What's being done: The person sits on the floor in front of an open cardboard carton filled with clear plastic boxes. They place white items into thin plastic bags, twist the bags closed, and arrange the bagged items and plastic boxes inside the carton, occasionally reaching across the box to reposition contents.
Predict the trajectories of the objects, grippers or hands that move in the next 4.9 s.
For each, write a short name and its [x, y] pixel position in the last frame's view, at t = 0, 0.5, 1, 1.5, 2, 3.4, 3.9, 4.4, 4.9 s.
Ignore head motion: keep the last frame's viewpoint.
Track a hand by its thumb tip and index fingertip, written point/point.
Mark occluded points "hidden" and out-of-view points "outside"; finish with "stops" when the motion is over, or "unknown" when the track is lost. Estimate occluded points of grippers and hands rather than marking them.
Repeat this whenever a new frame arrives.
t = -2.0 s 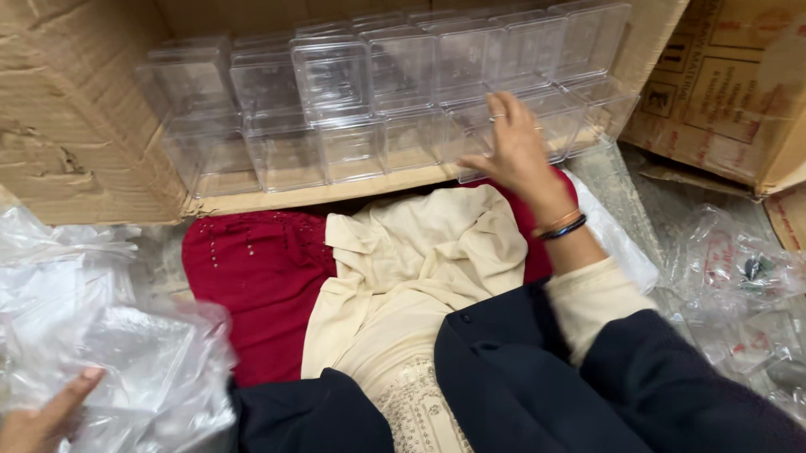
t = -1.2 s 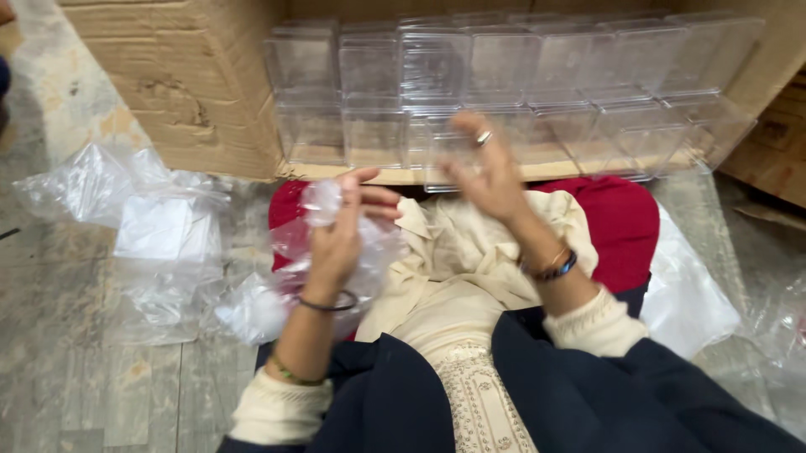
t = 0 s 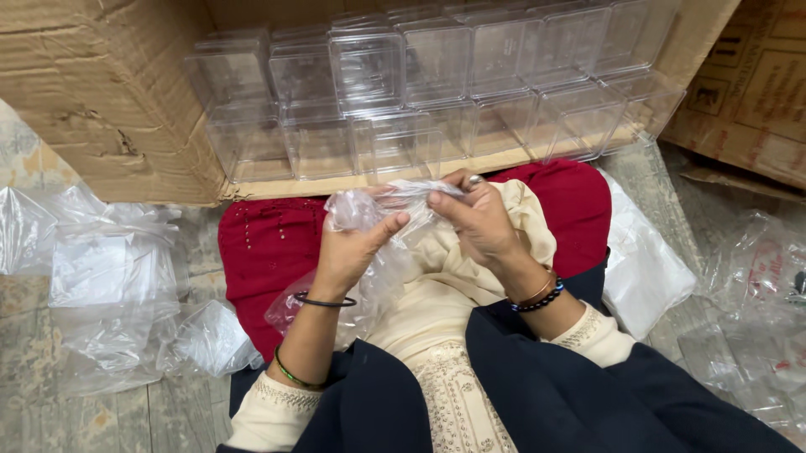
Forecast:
clear plastic box: [405, 148] [405, 148] [405, 148] [401, 152] [369, 240] [168, 309] [90, 305] stops
thin clear plastic bags: [371, 245] [378, 245] [388, 251] [354, 221] [326, 318] [255, 379] [190, 354] [323, 271] [371, 253]
left hand: [401, 217]/[390, 197] [399, 209]/[395, 209] [383, 225]/[404, 230] [361, 130]/[357, 129] [342, 206]/[365, 203] [150, 314]/[203, 312] [147, 316]/[117, 318] [267, 188]/[295, 167] [384, 195]/[379, 188]
right hand: [432, 201]/[434, 189] [438, 197]/[437, 191] [455, 187]/[451, 204] [436, 132]/[439, 129] [420, 183]/[398, 185] [369, 241]/[369, 236] [356, 241]/[355, 223] [355, 249]/[352, 213] [425, 181]/[418, 187]

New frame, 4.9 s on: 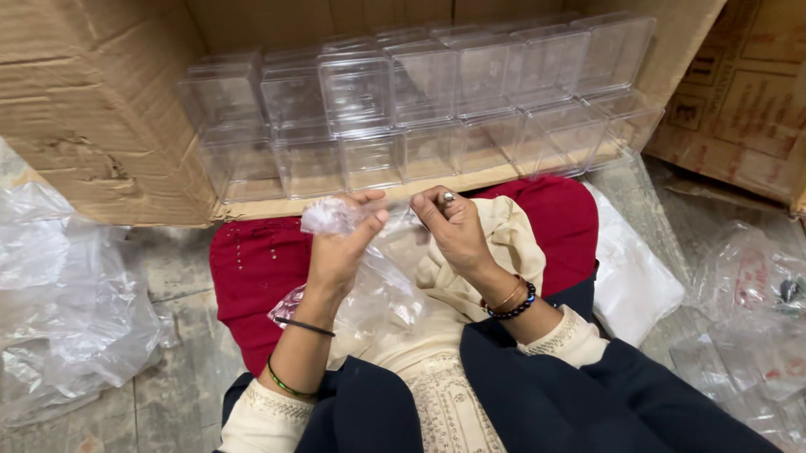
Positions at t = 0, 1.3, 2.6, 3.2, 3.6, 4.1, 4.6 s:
clear plastic box: [563, 136] [553, 177] [206, 363] [207, 341] stops
clear plastic box: [623, 122] [623, 122] [548, 145] [438, 162] stops
thin clear plastic bags: [365, 271] [479, 237] hidden [310, 301] [378, 273] [390, 266] [392, 269]
left hand: [377, 213]/[372, 207] [506, 145]/[507, 163] [209, 312]/[198, 317] [309, 225]/[336, 204] [332, 202]/[356, 189] [401, 219]/[401, 207] [410, 224]/[405, 212]
right hand: [417, 199]/[411, 205] [598, 159]/[589, 158] [527, 166]/[584, 121] [387, 253]/[377, 182] [415, 228]/[413, 214] [432, 215]/[422, 215] [440, 215]/[433, 221]

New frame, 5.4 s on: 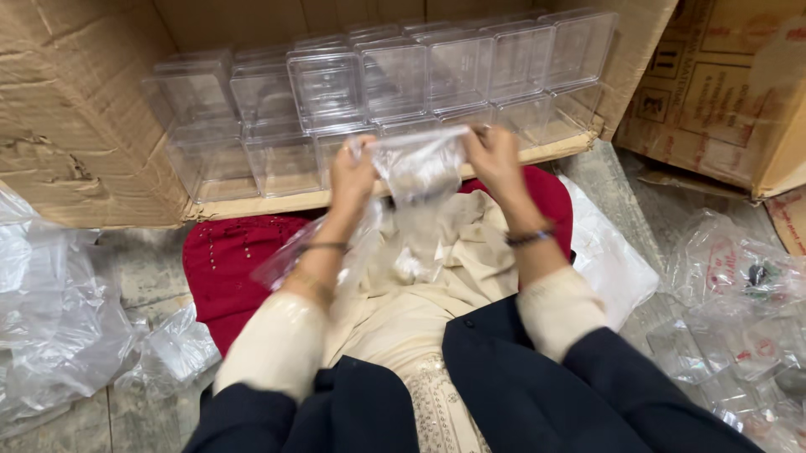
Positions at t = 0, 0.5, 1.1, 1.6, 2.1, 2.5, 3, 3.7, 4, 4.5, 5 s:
clear plastic box: [419, 161] [390, 219] [203, 309] [158, 345] stops
clear plastic box: [327, 91] [327, 91] [327, 91] [327, 91] [335, 77] [377, 164] [385, 161] stops
thin clear plastic bags: [340, 245] [351, 301] [265, 411] [202, 451] [248, 292] [294, 257] [353, 248] [382, 264] [385, 267] stops
left hand: [372, 143]/[373, 142] [364, 186]/[376, 195] [192, 330]/[214, 331] [153, 367]/[104, 394] [233, 237]/[273, 231] [271, 179]/[315, 178] [220, 169]/[267, 144] [385, 202]/[387, 196] [381, 200]/[383, 214] [379, 208]/[375, 211] [364, 202]/[366, 231]
right hand: [462, 135]/[465, 145] [448, 178]/[452, 187] [360, 250]/[368, 251] [344, 174]/[347, 156] [342, 116]/[337, 39] [388, 172]/[386, 126] [404, 206]/[399, 207] [417, 195]/[414, 193] [425, 200]/[421, 202] [418, 199]/[412, 208] [414, 208]/[411, 209]

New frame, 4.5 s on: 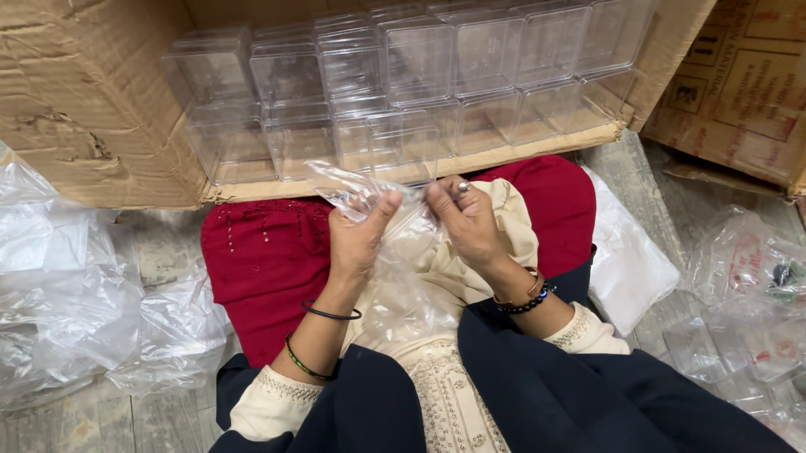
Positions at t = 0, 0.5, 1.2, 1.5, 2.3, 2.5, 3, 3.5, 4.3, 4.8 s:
clear plastic box: [403, 148] [403, 148] [403, 148] [403, 148] [395, 160] [367, 187] [270, 283] [282, 276] [271, 239] [185, 315]
thin clear plastic bags: [397, 258] [398, 260] [409, 241] [421, 285] [395, 179] [371, 210] [283, 300] [293, 292] [270, 242] [194, 322]
left hand: [394, 196]/[390, 198] [378, 188]/[380, 218] [372, 215]/[391, 220] [304, 283]/[338, 273] [353, 144]/[356, 145] [314, 166]/[319, 171] [223, 281]/[235, 286] [247, 279]/[252, 282] [283, 316]/[269, 289] [178, 329]/[165, 365]
right hand: [434, 187]/[427, 196] [429, 196]/[426, 197] [446, 183]/[444, 201] [524, 256]/[506, 245] [436, 146]/[421, 155] [413, 166]/[396, 173] [300, 247]/[311, 269] [314, 256]/[335, 268] [285, 238]/[284, 233] [193, 316]/[192, 269]

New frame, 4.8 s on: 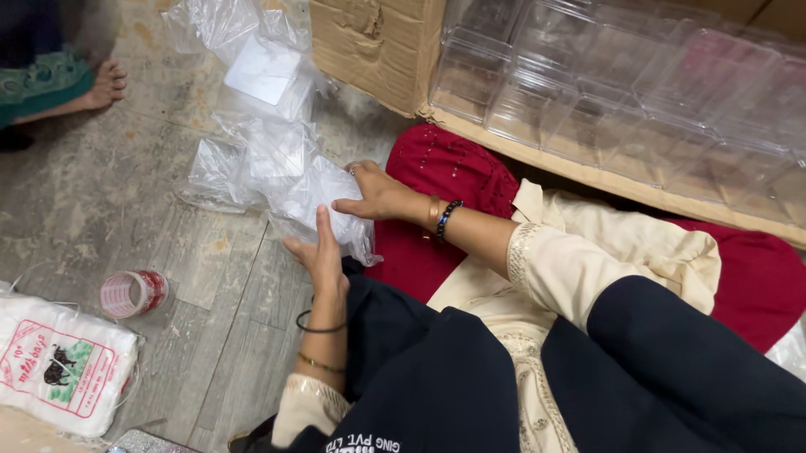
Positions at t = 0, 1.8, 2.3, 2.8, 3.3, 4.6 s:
bunch of whitish plastic bags: hidden hidden hidden hidden [709, 358] [794, 406]
left hand: [321, 210]/[289, 232] [437, 135]/[427, 121] [746, 315]/[761, 307] [707, 299]/[721, 278] [671, 331]/[699, 307] [685, 403]/[717, 378]
right hand: [336, 206]/[348, 167] [664, 430]/[664, 410] [665, 317]/[678, 322] [664, 314]/[666, 317] [726, 353]/[720, 351] outside

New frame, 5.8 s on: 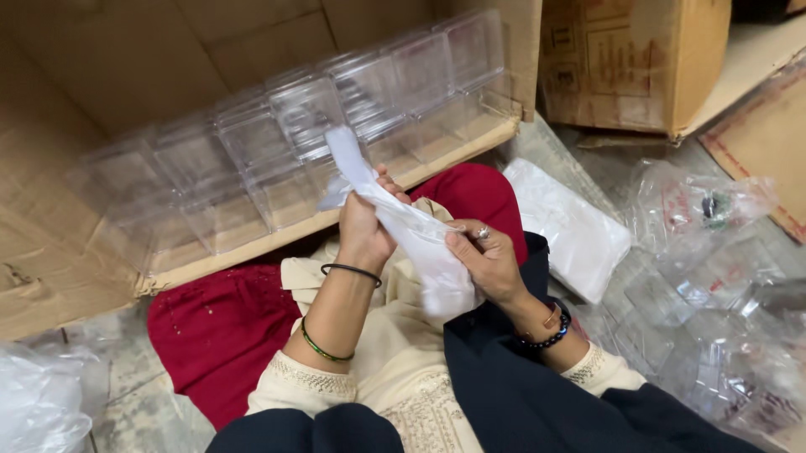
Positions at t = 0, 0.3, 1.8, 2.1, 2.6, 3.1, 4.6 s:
bunch of whitish plastic bags: [409, 233] [390, 254] [317, 204] [305, 236] [310, 246] [324, 256] [345, 277]
left hand: [373, 171]/[381, 168] [346, 178]/[355, 173] [302, 204]/[289, 169] [282, 234]/[273, 206] [285, 223]/[313, 224] [308, 230]/[303, 220] [328, 234]/[337, 247]
right hand: [450, 239]/[443, 232] [457, 241]/[458, 235] [345, 195]/[335, 168] [339, 217]/[341, 206] [311, 228]/[320, 236] [349, 206]/[362, 221] [352, 217]/[358, 234]

